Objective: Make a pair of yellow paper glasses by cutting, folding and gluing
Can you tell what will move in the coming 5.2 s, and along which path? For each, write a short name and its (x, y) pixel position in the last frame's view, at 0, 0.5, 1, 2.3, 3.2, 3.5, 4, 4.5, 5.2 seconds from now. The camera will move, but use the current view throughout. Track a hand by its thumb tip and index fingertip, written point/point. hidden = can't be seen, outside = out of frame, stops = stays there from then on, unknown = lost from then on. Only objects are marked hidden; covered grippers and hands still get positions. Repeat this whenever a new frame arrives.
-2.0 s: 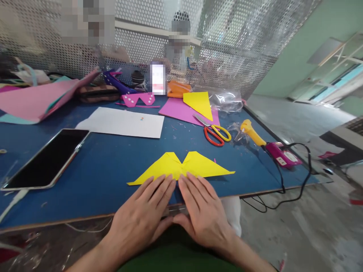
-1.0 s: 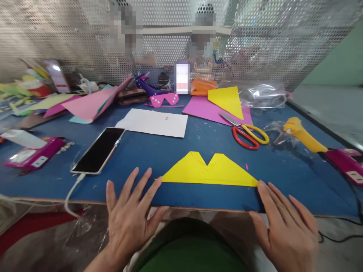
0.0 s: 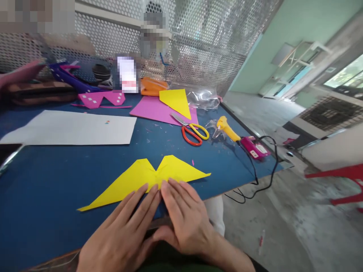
left hand: (161, 230)/(163, 195) (168, 232)/(164, 191) (174, 242)/(165, 196) (149, 194)/(150, 194) (143, 184)/(147, 191) (143, 182)/(145, 191) (144, 181)/(140, 193) (143, 182)/(139, 192) (161, 210)/(153, 187)
right hand: (154, 236)/(163, 188) (203, 198)/(204, 175) (191, 195)/(184, 185) (163, 189)/(157, 190) (162, 183)/(156, 190) (160, 184)/(158, 190) (160, 182)/(160, 191) (160, 181)/(160, 188) (161, 180)/(158, 186)

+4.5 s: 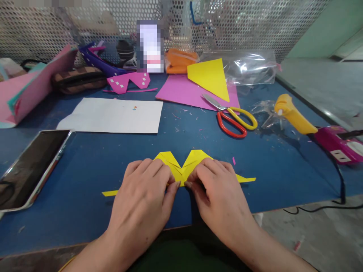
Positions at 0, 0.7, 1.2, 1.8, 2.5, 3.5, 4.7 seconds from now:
left hand: (173, 178)/(170, 190) (197, 218)/(185, 185) (197, 223)/(186, 186) (197, 221)/(192, 183) (207, 226)/(196, 186) (210, 222)/(204, 184) (212, 216)/(213, 179)
right hand: (192, 178)/(192, 188) (193, 177)/(190, 184) (205, 177)/(206, 185) (208, 177)/(210, 184) (212, 176)/(211, 182) (223, 174)/(224, 182) (228, 173)/(232, 177)

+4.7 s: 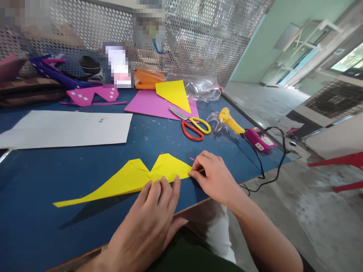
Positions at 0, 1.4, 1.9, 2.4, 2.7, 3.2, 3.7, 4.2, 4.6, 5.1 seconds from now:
left hand: (181, 213)/(179, 178) (179, 205)/(180, 175) (174, 210)/(170, 183) (170, 213)/(161, 185) (170, 211)/(162, 184) (158, 212)/(163, 186) (134, 201)/(141, 185) (129, 192)/(134, 198) (121, 196)/(122, 201) (119, 192)/(114, 201)
right hand: (192, 171)/(194, 174) (207, 169)/(207, 173) (171, 211)/(177, 175) (169, 211)/(173, 181) (202, 191)/(199, 173) (149, 239)/(158, 188) (186, 210)/(191, 177) (153, 191)/(148, 188) (146, 188)/(147, 195) (147, 187)/(148, 194)

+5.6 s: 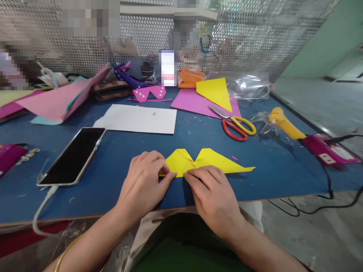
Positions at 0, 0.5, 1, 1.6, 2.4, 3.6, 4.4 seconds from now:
left hand: (171, 171)/(165, 177) (172, 172)/(166, 178) (164, 171)/(157, 180) (162, 171)/(154, 179) (150, 173)/(144, 180) (145, 194)/(154, 180) (166, 208)/(156, 179)
right hand: (193, 183)/(182, 177) (176, 204)/(178, 178) (174, 206)/(178, 178) (164, 205)/(168, 178) (163, 206)/(167, 178) (151, 207)/(154, 181) (187, 197)/(188, 176)

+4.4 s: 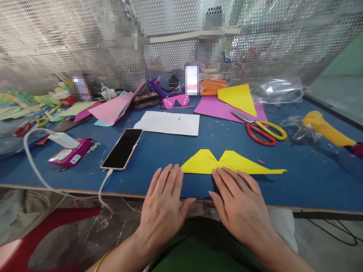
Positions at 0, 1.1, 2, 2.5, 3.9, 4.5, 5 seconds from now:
left hand: (193, 195)/(184, 170) (215, 208)/(211, 175) (234, 209)/(224, 172) (225, 206)/(222, 170) (220, 201)/(219, 173) (178, 193)/(171, 169) (216, 194)/(221, 174)
right hand: (212, 189)/(212, 172) (212, 188)/(211, 170) (260, 188)/(254, 170) (300, 195)/(304, 171) (218, 199)/(225, 168) (218, 200)/(225, 168) (223, 195)/(223, 171)

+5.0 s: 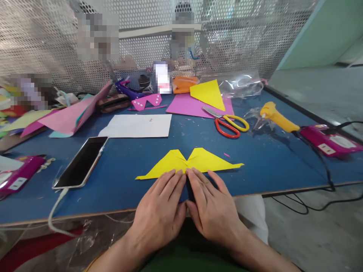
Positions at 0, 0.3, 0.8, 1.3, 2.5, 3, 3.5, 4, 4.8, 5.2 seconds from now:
left hand: (182, 199)/(188, 177) (184, 200)/(186, 176) (195, 197)/(191, 172) (198, 196)/(191, 171) (194, 199)/(192, 175) (194, 197)/(192, 171) (196, 206)/(193, 174) (172, 205)/(159, 177) (189, 171)/(191, 172) (188, 173)/(190, 174)
right hand: (189, 199)/(188, 174) (234, 185)/(235, 163) (200, 204)/(207, 170) (234, 188)/(240, 164) (205, 187)/(216, 163) (230, 186)/(231, 164) (221, 180)/(243, 154) (197, 196)/(191, 177) (215, 171)/(208, 170) (211, 173)/(206, 174)

